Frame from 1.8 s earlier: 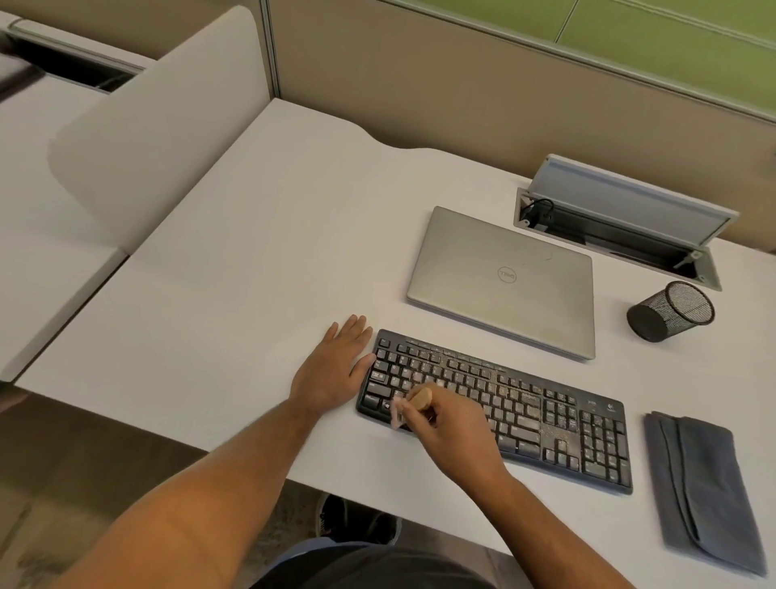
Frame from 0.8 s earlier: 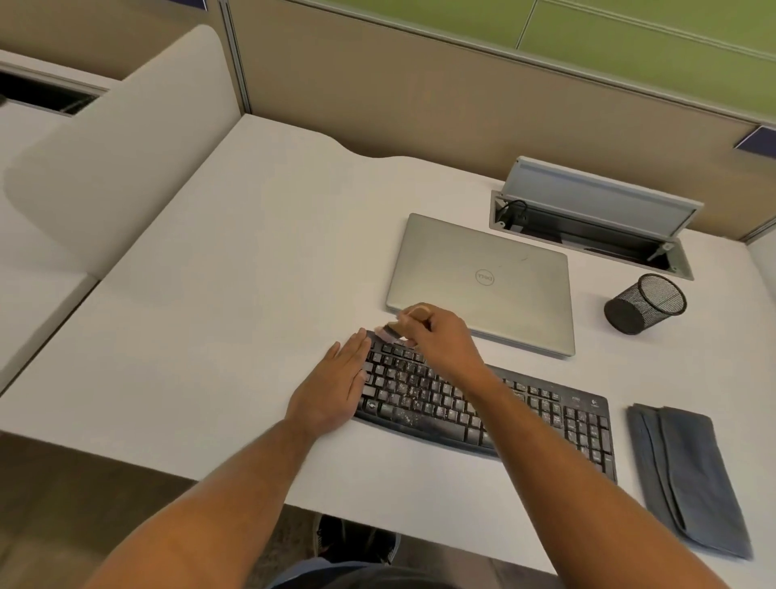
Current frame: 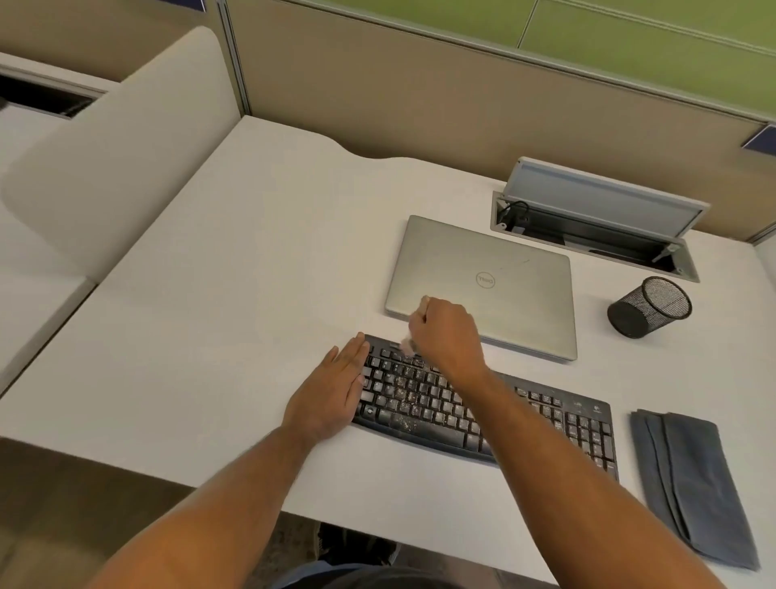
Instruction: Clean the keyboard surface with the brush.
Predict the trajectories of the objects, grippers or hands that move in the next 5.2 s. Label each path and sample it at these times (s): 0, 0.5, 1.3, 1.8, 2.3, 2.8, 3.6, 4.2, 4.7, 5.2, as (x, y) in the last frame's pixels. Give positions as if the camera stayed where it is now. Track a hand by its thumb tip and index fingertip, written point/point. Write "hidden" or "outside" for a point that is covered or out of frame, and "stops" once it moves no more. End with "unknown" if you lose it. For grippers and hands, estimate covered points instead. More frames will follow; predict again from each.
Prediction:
small wooden-handled brush: (413, 333) (410, 332) (422, 333) (424, 330) (468, 346) (468, 350) (443, 338) (432, 330) (444, 327) (457, 347)
right hand: (420, 312)/(416, 325) (408, 321)/(408, 329) (413, 323)/(422, 329) (420, 314)/(428, 324) (458, 332)/(467, 337) (461, 334)/(467, 341) (454, 320)/(449, 338) (442, 315)/(436, 330) (451, 314)/(444, 327) (470, 329)/(462, 341)

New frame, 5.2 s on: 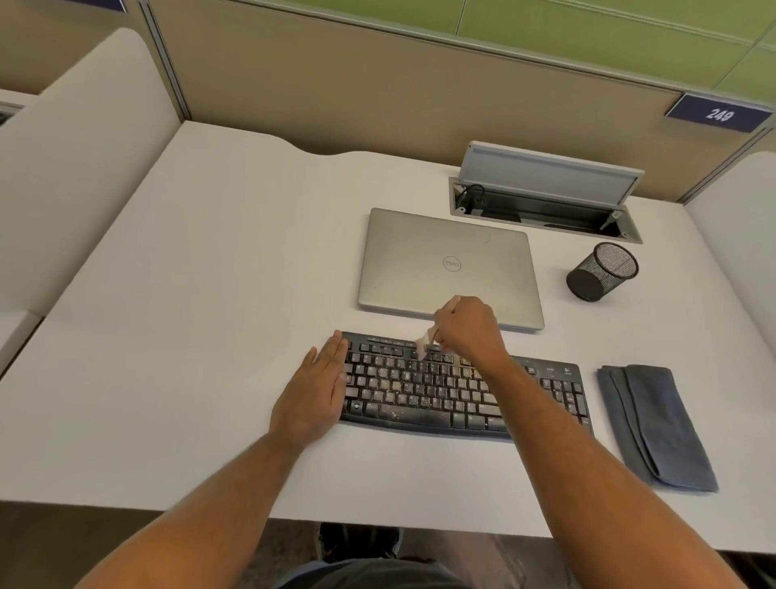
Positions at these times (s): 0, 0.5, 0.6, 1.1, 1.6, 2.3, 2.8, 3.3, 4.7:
small wooden-handled brush: (433, 332) (446, 334) (452, 326) (463, 337) (476, 331) (493, 337) (400, 322) (492, 338) (515, 337)
right hand: (443, 312)/(438, 325) (457, 315)/(451, 328) (461, 311)/(454, 324) (474, 319)/(468, 331) (489, 317)/(482, 331) (484, 328)/(485, 331) (399, 312)/(397, 316) (480, 323)/(484, 326) (519, 329)/(514, 337)

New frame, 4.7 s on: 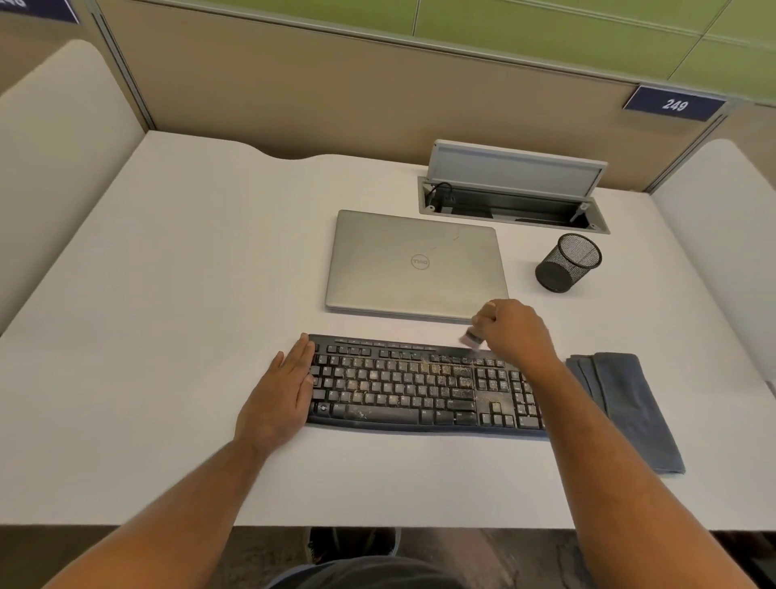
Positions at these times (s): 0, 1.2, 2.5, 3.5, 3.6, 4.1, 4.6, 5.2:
small wooden-handled brush: (478, 330) (348, 331) (334, 314) (338, 329) (345, 329) (401, 335) (381, 332) (366, 348)
left hand: (305, 377)/(311, 343) (306, 375)/(309, 342) (305, 375)/(303, 335) (302, 374)/(296, 331) (304, 375)/(302, 333) stops
right hand: (481, 322)/(477, 331) (351, 317)/(353, 336) (343, 305)/(335, 311) (342, 312)/(344, 327) (346, 311)/(346, 322) (388, 314)/(390, 320) (370, 321)/(380, 324) (376, 341)/(366, 343)

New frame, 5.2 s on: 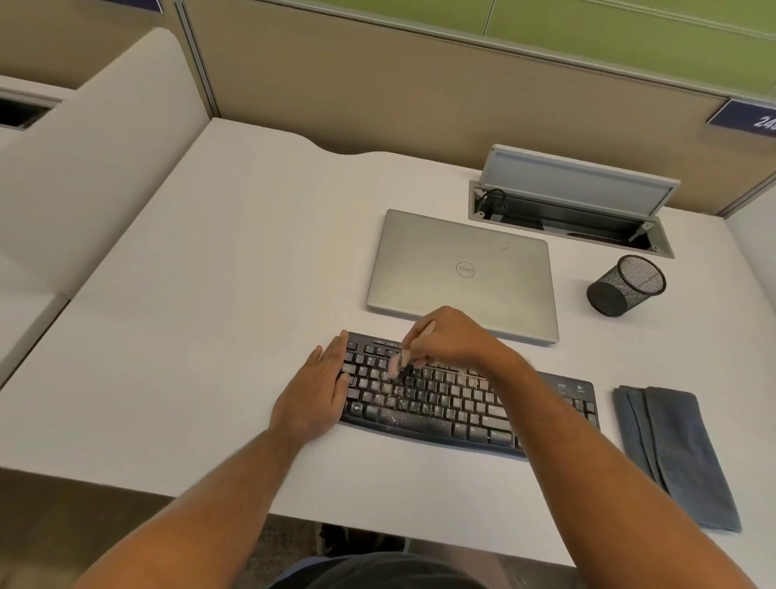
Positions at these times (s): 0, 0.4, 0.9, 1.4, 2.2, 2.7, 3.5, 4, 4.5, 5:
small wooden-handled brush: (406, 353) (410, 347) (416, 336) (404, 338) (392, 346) (389, 342) (371, 338) (403, 335) (424, 346) (430, 351)
right hand: (418, 348)/(406, 348) (423, 346)/(410, 345) (427, 325)/(417, 338) (405, 329)/(403, 343) (396, 334)/(395, 349) (390, 328)/(389, 343) (369, 333)/(366, 339) (398, 331)/(395, 335) (432, 337)/(423, 354) (440, 333)/(434, 354)

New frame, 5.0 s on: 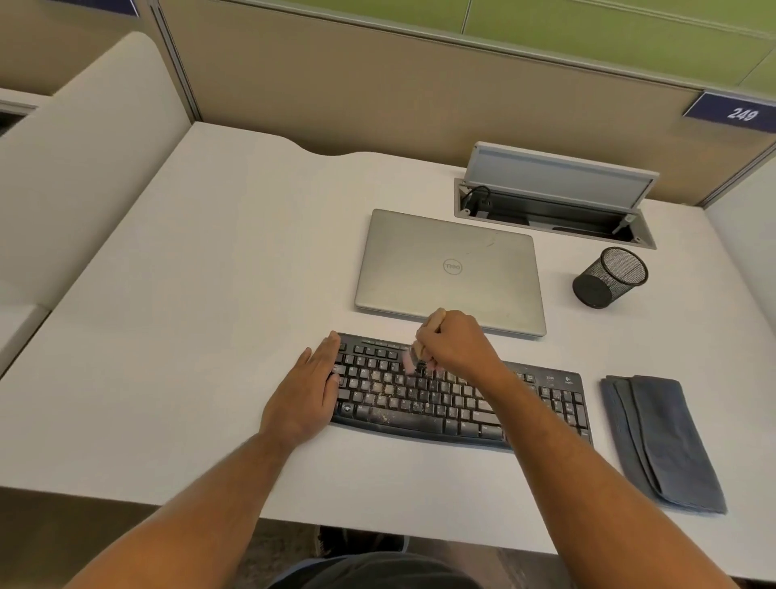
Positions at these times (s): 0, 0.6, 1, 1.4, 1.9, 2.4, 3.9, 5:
small wooden-handled brush: (418, 349) (428, 349) (439, 358) (442, 356) (460, 339) (453, 359) (455, 359) (472, 348)
right hand: (427, 330)/(422, 351) (435, 334)/(431, 362) (454, 322)/(442, 363) (457, 323)/(445, 358) (470, 328)/(458, 340) (470, 331)/(455, 365) (450, 353)/(447, 355) (483, 326)/(475, 358)

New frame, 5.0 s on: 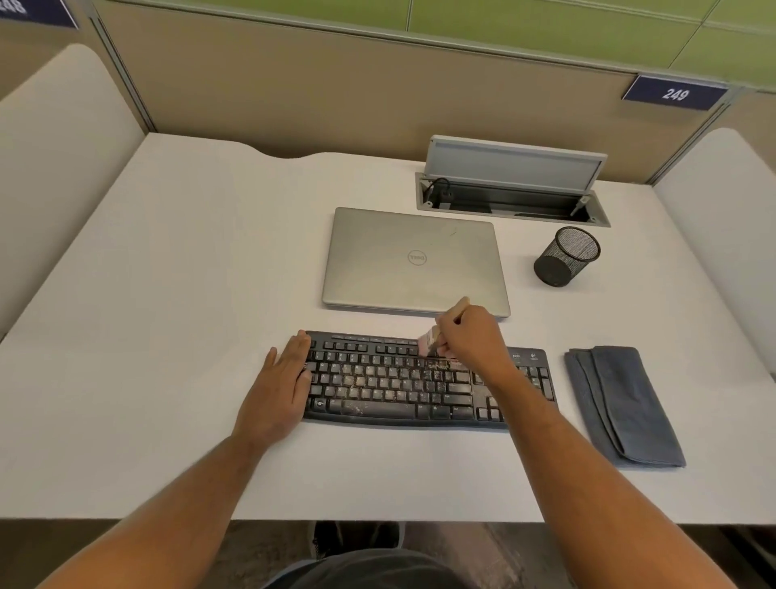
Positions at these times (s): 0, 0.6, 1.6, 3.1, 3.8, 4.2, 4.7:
small wooden-handled brush: (436, 333) (443, 333) (455, 331) (478, 348) (450, 348) (437, 342) (448, 325)
right hand: (446, 311)/(440, 342) (452, 308)/(447, 340) (462, 310)/(461, 339) (489, 319)/(489, 353) (445, 345)/(441, 349) (435, 336)/(431, 339) (456, 303)/(455, 329)

